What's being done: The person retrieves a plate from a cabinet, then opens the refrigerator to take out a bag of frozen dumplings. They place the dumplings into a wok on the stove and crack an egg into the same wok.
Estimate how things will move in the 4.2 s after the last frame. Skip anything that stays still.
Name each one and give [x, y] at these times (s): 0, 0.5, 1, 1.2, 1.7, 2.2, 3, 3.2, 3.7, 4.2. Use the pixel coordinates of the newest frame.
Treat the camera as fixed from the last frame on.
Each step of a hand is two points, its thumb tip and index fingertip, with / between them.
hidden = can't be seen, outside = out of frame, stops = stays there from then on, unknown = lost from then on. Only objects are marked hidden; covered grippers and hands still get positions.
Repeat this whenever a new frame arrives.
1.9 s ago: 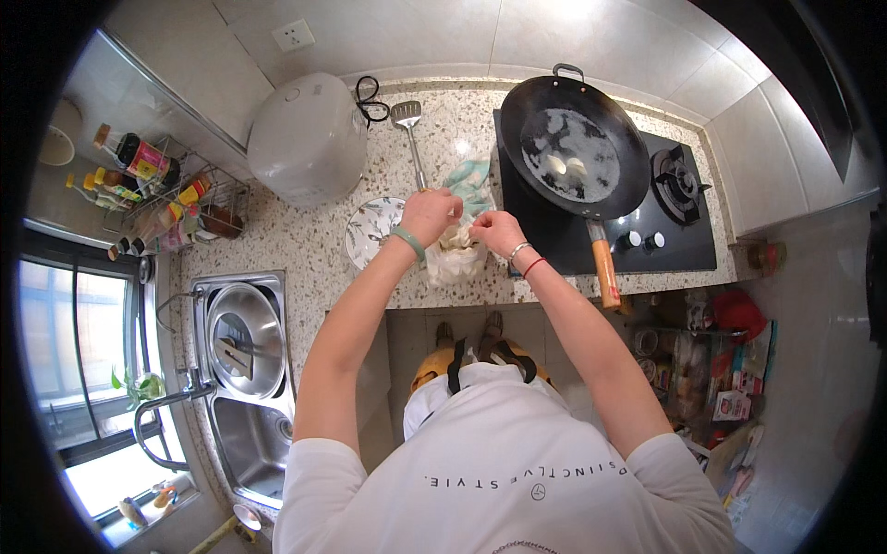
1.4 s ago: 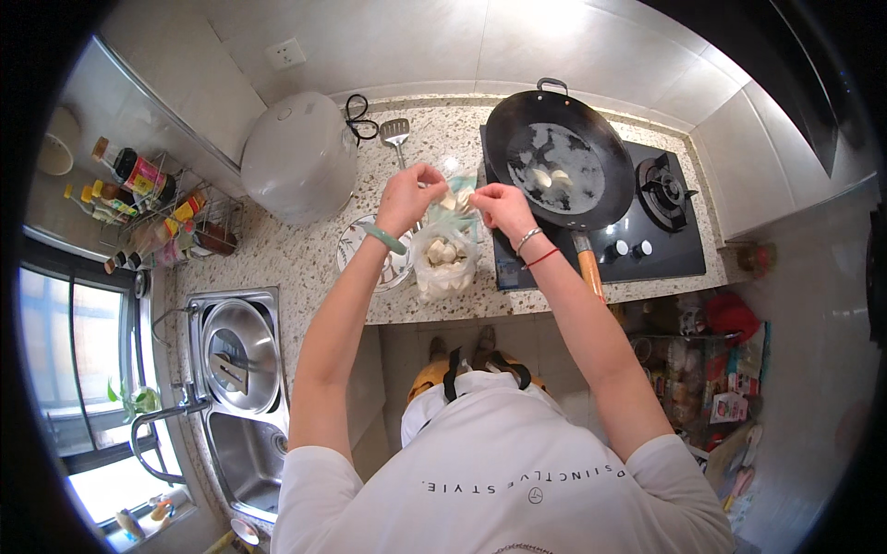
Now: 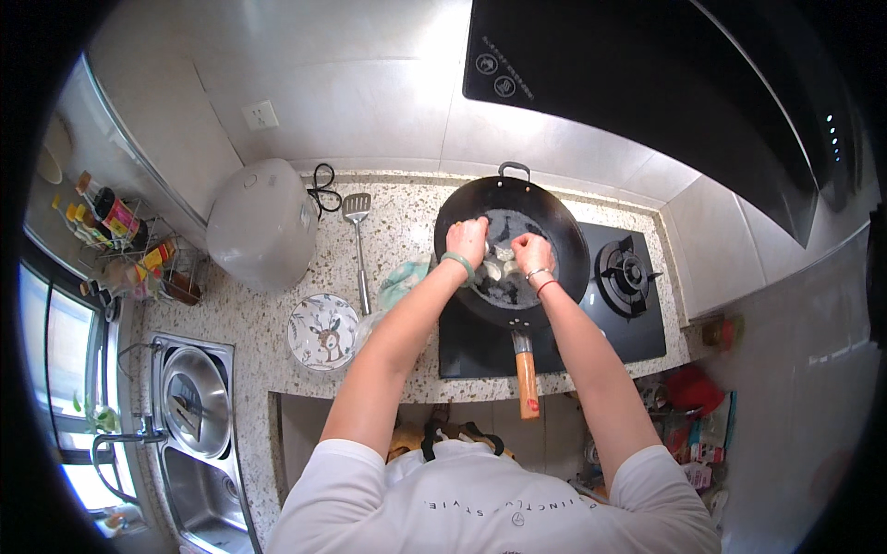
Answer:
clear plastic bag of dumplings: [369, 332] [369, 332] [382, 363] [382, 364] [384, 364] [389, 358] [399, 354] stops
handful of white dumplings: hidden hidden hidden hidden hidden [385, 338] [386, 320] [388, 322] [446, 310] [513, 288]
left hand: [484, 233]/[483, 234] [442, 259]/[437, 252] [382, 331]/[382, 328] [379, 335]/[380, 332] [379, 334]/[378, 335] [385, 333]/[384, 326] [395, 307]/[386, 308] [404, 291]/[396, 301] [456, 260]/[452, 283] [504, 254]/[505, 288]
right hand: [517, 244]/[518, 244] [458, 259]/[457, 264] [401, 336]/[402, 334] [397, 339]/[398, 336] [391, 339]/[395, 334] [398, 336]/[402, 329] [394, 317]/[400, 309] [405, 304]/[405, 305] [455, 280]/[461, 272] [515, 271]/[519, 269]

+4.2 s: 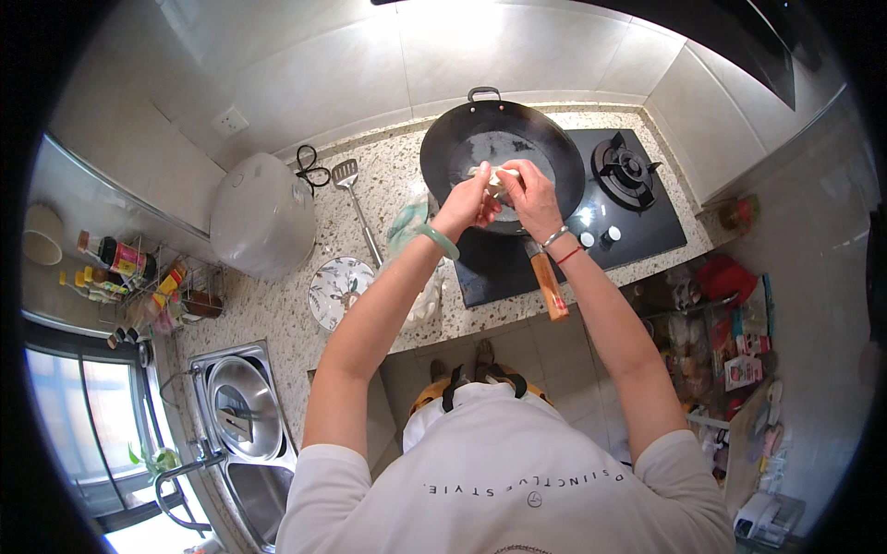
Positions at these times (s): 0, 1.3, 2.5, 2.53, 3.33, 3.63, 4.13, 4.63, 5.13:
handful of white dumplings: [495, 180] [512, 166] stops
left hand: [486, 164]/[498, 197] [504, 160]/[502, 165] [490, 137]/[496, 147] [487, 135]/[497, 147] [393, 259]/[406, 260] [395, 275]/[396, 271] [397, 290]/[379, 275] [415, 273]/[424, 271] [416, 268]/[414, 265]
right hand: [500, 176]/[505, 174] [522, 158]/[524, 159] [523, 138]/[511, 150] [525, 135]/[510, 149] [427, 251]/[421, 257] [414, 274]/[423, 261] [426, 263]/[428, 261] [445, 261]/[446, 258] [423, 258]/[424, 256]

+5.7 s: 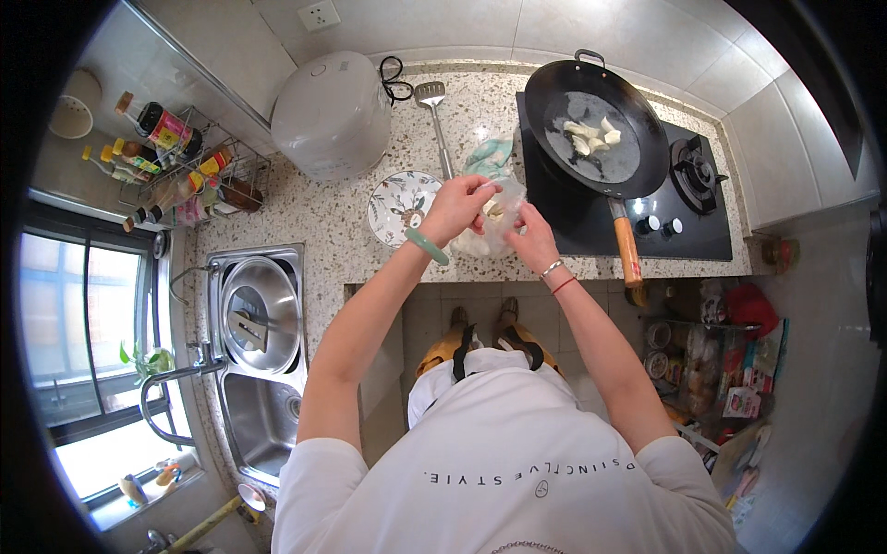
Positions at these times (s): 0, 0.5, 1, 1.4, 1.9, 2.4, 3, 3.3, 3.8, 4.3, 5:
brown egg: hidden hidden hidden hidden hidden hidden [258, 496] [258, 496] [258, 496] [260, 493] [236, 448]
left hand: [497, 188]/[497, 196] [483, 205]/[485, 182] [489, 193]/[480, 179] [435, 200]/[459, 194] [411, 231]/[438, 200] [318, 364]/[318, 329] [286, 516]/[272, 501] [277, 524]/[266, 511] [266, 517]/[261, 503] [265, 519]/[262, 505] [238, 451]/[236, 442]
right hand: [506, 232]/[511, 210] [513, 208]/[522, 196] [524, 192]/[523, 189] [517, 177]/[511, 168] [546, 181]/[503, 171] [392, 271]/[355, 282] [268, 457]/[263, 471] [253, 484]/[255, 488] [251, 491]/[250, 487] [262, 491]/[258, 487] [239, 447]/[234, 436]

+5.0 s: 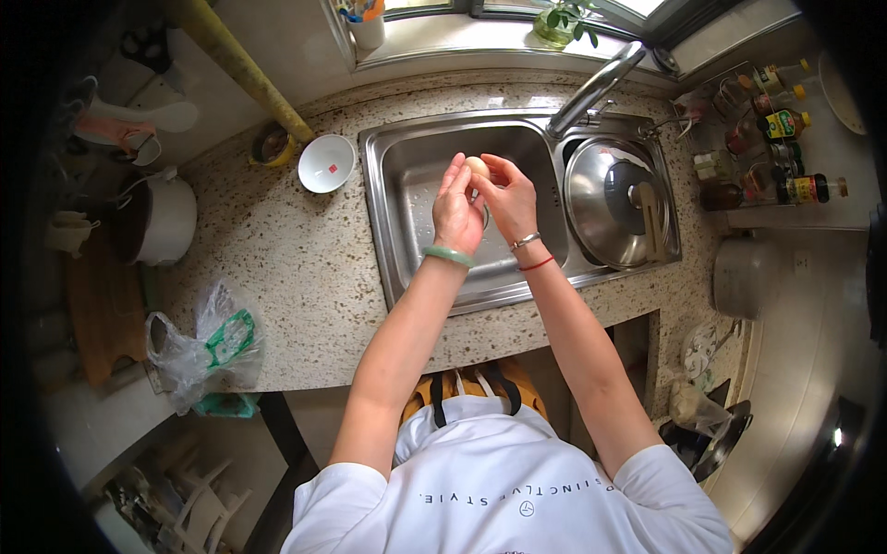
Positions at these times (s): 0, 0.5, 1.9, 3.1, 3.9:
brown egg: [475, 169] [524, 151] [519, 166] stops
left hand: [461, 166]/[461, 154] [503, 145]/[508, 135] [507, 141]/[511, 139] [495, 152]/[509, 156] [492, 145]/[520, 151]
right hand: [476, 173]/[484, 158] [599, 116]/[579, 122] [520, 153]/[507, 149] [545, 140]/[528, 139] [608, 104]/[608, 100]

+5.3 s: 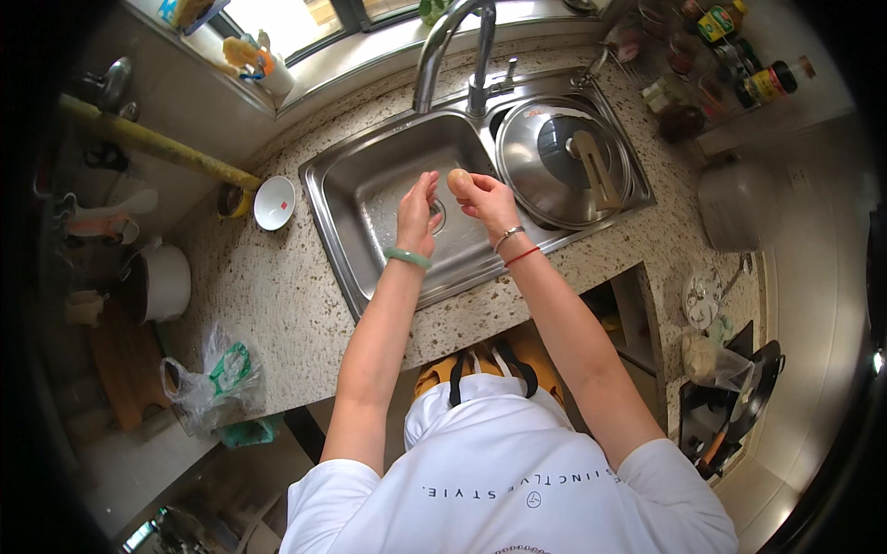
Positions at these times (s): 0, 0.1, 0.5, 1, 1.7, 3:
brown egg: [459, 181] [477, 175] [668, 214] [770, 351] [761, 388] [431, 254]
left hand: [426, 173]/[436, 174] [447, 165]/[461, 164] [657, 195]/[663, 192] [774, 342]/[774, 341] [767, 382]/[766, 378] [404, 245]/[411, 234]
right hand: [459, 178]/[459, 177] [481, 171]/[476, 171] [676, 217]/[667, 208] [774, 357]/[768, 349] [763, 392]/[760, 385] [431, 265]/[433, 243]

